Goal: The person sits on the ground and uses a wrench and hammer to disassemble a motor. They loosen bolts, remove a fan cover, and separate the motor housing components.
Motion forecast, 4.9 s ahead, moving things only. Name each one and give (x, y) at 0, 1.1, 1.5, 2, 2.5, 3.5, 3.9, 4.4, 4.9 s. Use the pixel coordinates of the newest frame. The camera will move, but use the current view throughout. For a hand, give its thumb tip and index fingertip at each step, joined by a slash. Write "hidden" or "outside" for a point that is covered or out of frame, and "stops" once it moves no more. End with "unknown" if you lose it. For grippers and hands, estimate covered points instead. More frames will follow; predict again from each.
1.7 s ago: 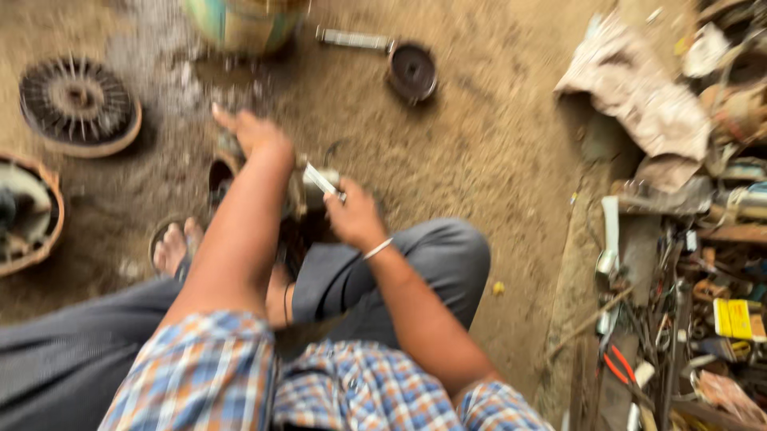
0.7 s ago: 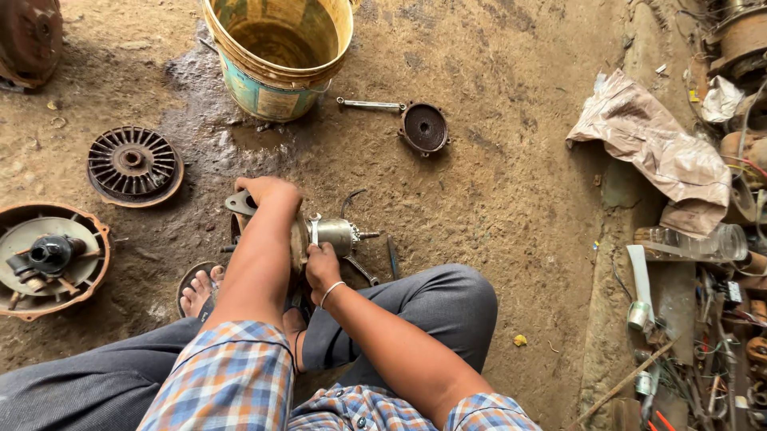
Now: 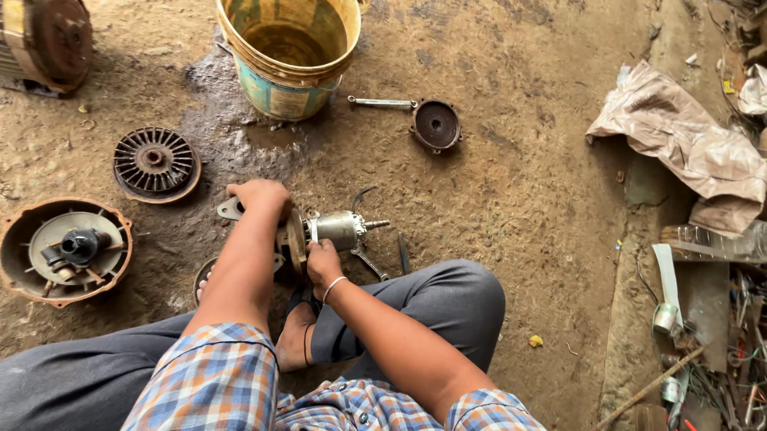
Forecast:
rusty pump housing with silver rotor: (296, 232) (296, 237) (296, 236) (295, 237) (296, 236) (294, 236) (293, 235) (286, 234) (280, 232)
small silver open-end wrench: (314, 233) (312, 235) (312, 234) (314, 234) (315, 234) (312, 235) (311, 235) (307, 234) (298, 235)
left hand: (280, 219)/(273, 206) (278, 220)/(273, 209) (277, 221)/(272, 210) (279, 221)/(271, 210) (280, 222)/(270, 210) (278, 221)/(267, 214) (278, 222)/(265, 211) (277, 223)/(256, 212) (268, 224)/(251, 214)

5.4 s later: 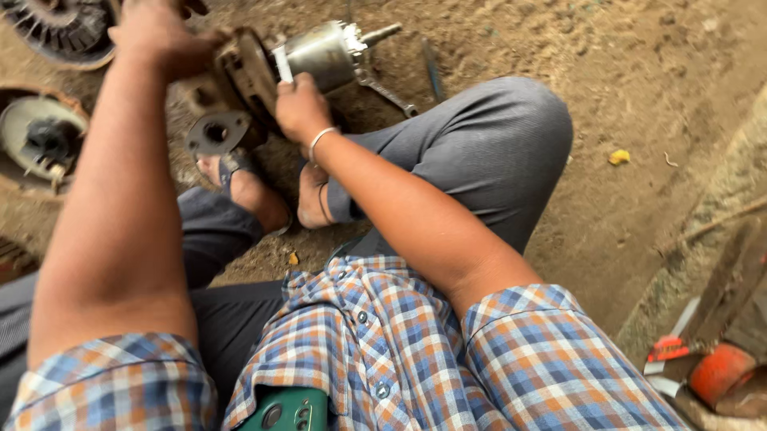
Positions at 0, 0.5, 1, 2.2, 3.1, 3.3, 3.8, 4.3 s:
rusty pump housing with silver rotor: (255, 72) (264, 67) (280, 60) (296, 52) (298, 62) (302, 56) (301, 47) (300, 56)
small silver open-end wrench: (284, 69) (299, 50) (293, 37) (319, 34) (295, 38) (293, 22) (315, 97) (299, 26)
left hand: (237, 41)/(203, 13) (241, 126)/(227, 85) (278, 87)/(266, 59) (270, 83)/(277, 49) (257, 83)/(274, 12) (262, 59)/outside (262, 76)/(275, 8) (262, 66)/(267, 8)
right hand: (280, 76)/(289, 80) (296, 52)/(302, 57) (293, 47)/(300, 43) (321, 33)/(326, 12) (281, 14)/(310, 13) outside/(306, 1) (336, 123)/(339, 116) outside

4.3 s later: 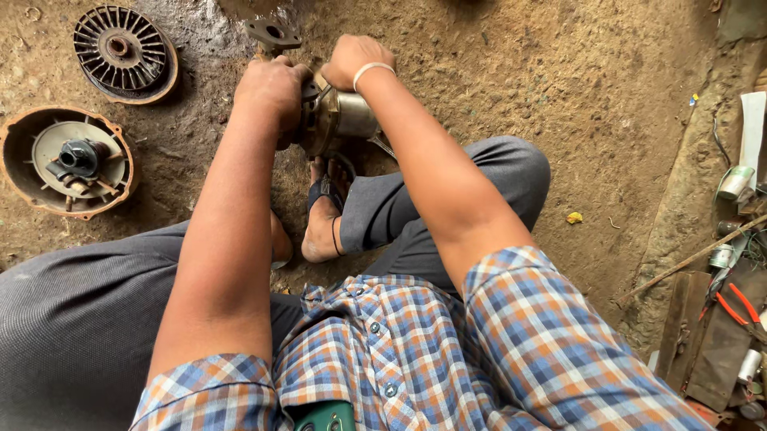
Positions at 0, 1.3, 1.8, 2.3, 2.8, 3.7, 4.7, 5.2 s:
rusty pump housing with silver rotor: (318, 114) (312, 116) (302, 119) (305, 123) (303, 119) (301, 112) (312, 122) (311, 128)
small silver open-end wrench: (326, 89) (334, 82) (309, 66) (311, 64) (328, 104) (319, 105) (319, 46) (324, 39)
left hand: (289, 116)/(301, 74) (290, 135)/(295, 112) (301, 142)/(305, 133) (289, 154)/(295, 144) (281, 150)/(270, 101) (280, 150)/(285, 134) (245, 128)/(268, 147) (254, 130)/(264, 135)
right hand: (332, 68)/(346, 66) (321, 83)/(321, 79) (291, 52)/(285, 51) (285, 54)/(274, 53) (317, 100)/(325, 118) (314, 104)/(318, 118) (310, 47)/(314, 56) (317, 42)/(323, 66)

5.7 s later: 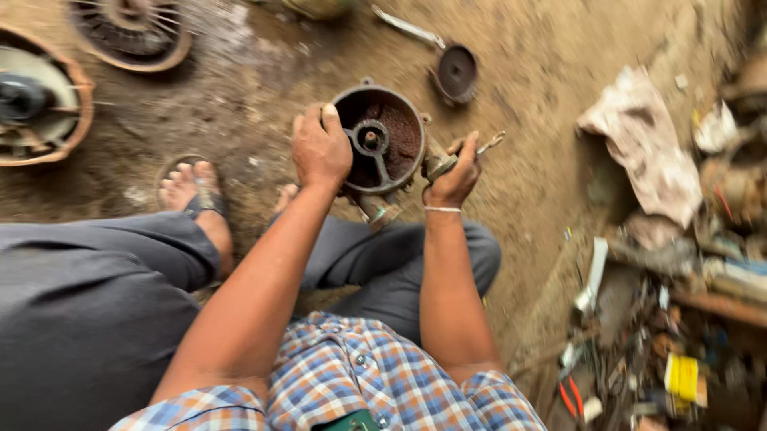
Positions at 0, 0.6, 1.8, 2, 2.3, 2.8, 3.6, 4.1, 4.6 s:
rusty pump housing with silver rotor: (376, 146) (432, 163) (420, 169) (425, 171) (433, 169) (449, 163) (454, 202) (454, 201) (446, 200)
small silver open-end wrench: (482, 148) (493, 197) (464, 213) (475, 208) (497, 200) (536, 193) (535, 188) (533, 198) (530, 171)
left hand: (328, 105)/(325, 108) (414, 125)/(400, 114) (409, 114)/(401, 118) (408, 120)/(402, 126) (398, 132)/(408, 121) (424, 147)/(424, 111) (442, 195)/(447, 165) (443, 183)/(436, 164) (436, 176)/(448, 160)
right hand: (479, 136)/(455, 148) (512, 177)/(493, 173) (467, 188)/(448, 166) (474, 185)/(454, 165) (488, 173)/(467, 162) (522, 170)/(514, 168) (526, 173)/(497, 182) (529, 178)/(501, 183) (525, 151)/(511, 165)

